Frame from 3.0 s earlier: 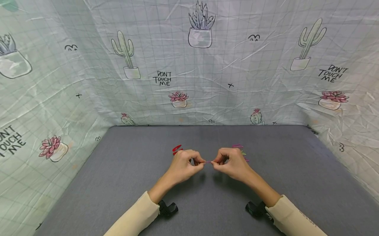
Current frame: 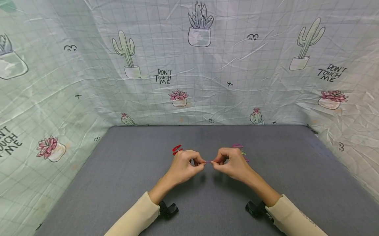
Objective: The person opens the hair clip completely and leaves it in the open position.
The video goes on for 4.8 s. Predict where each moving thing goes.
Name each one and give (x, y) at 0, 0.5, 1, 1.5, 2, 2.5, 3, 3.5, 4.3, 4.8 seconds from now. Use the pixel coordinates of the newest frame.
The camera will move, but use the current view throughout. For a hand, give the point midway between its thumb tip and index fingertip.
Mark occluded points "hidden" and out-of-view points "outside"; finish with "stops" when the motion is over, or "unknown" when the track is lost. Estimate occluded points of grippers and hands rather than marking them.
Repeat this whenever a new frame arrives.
purple snap hair clip: (208, 162) (209, 161) (208, 161) (208, 160) (209, 161) (210, 163) (209, 163) (210, 163) (220, 146) (223, 142)
left hand: (202, 165) (202, 165) (202, 164) (202, 164) (203, 165) (203, 166) (203, 167) (203, 167) (213, 149) (218, 143)
right hand: (214, 165) (214, 165) (213, 165) (213, 164) (214, 166) (214, 168) (213, 168) (214, 167) (223, 149) (227, 144)

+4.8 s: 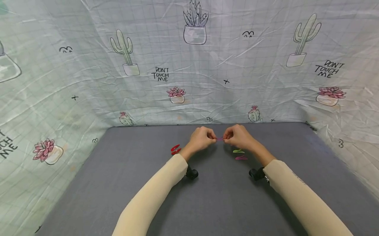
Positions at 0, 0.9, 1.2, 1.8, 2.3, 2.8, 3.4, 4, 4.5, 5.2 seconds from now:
red snap hair clip: (175, 152) (175, 152) (175, 152) (175, 152) (175, 152) (175, 152) (176, 151) (176, 151) (178, 146) (194, 148)
left hand: (215, 141) (216, 145) (216, 146) (212, 142) (191, 136) (174, 145) (171, 155) (171, 154) (174, 150) (189, 151)
right hand: (223, 141) (223, 146) (223, 147) (224, 141) (214, 137) (189, 140) (179, 149) (178, 150) (181, 145) (196, 147)

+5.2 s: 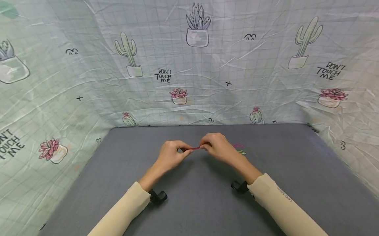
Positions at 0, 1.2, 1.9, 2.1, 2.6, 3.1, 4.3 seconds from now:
red snap hair clip: (196, 148) (208, 157) stops
left hand: (191, 151) (203, 158) stops
right hand: (198, 148) (211, 159) stops

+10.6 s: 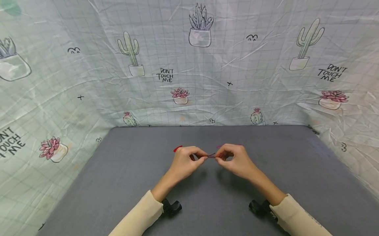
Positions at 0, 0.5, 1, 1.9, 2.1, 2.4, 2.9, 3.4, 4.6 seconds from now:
red snap hair clip: (211, 156) (221, 146) (227, 144) (225, 152) stops
left hand: (206, 158) (217, 148) (222, 145) (220, 153) (219, 153) (218, 152) (199, 142) (176, 144) (174, 151)
right hand: (215, 159) (225, 148) (231, 146) (228, 154) (228, 154) (229, 152) (220, 144) (197, 142) (180, 147)

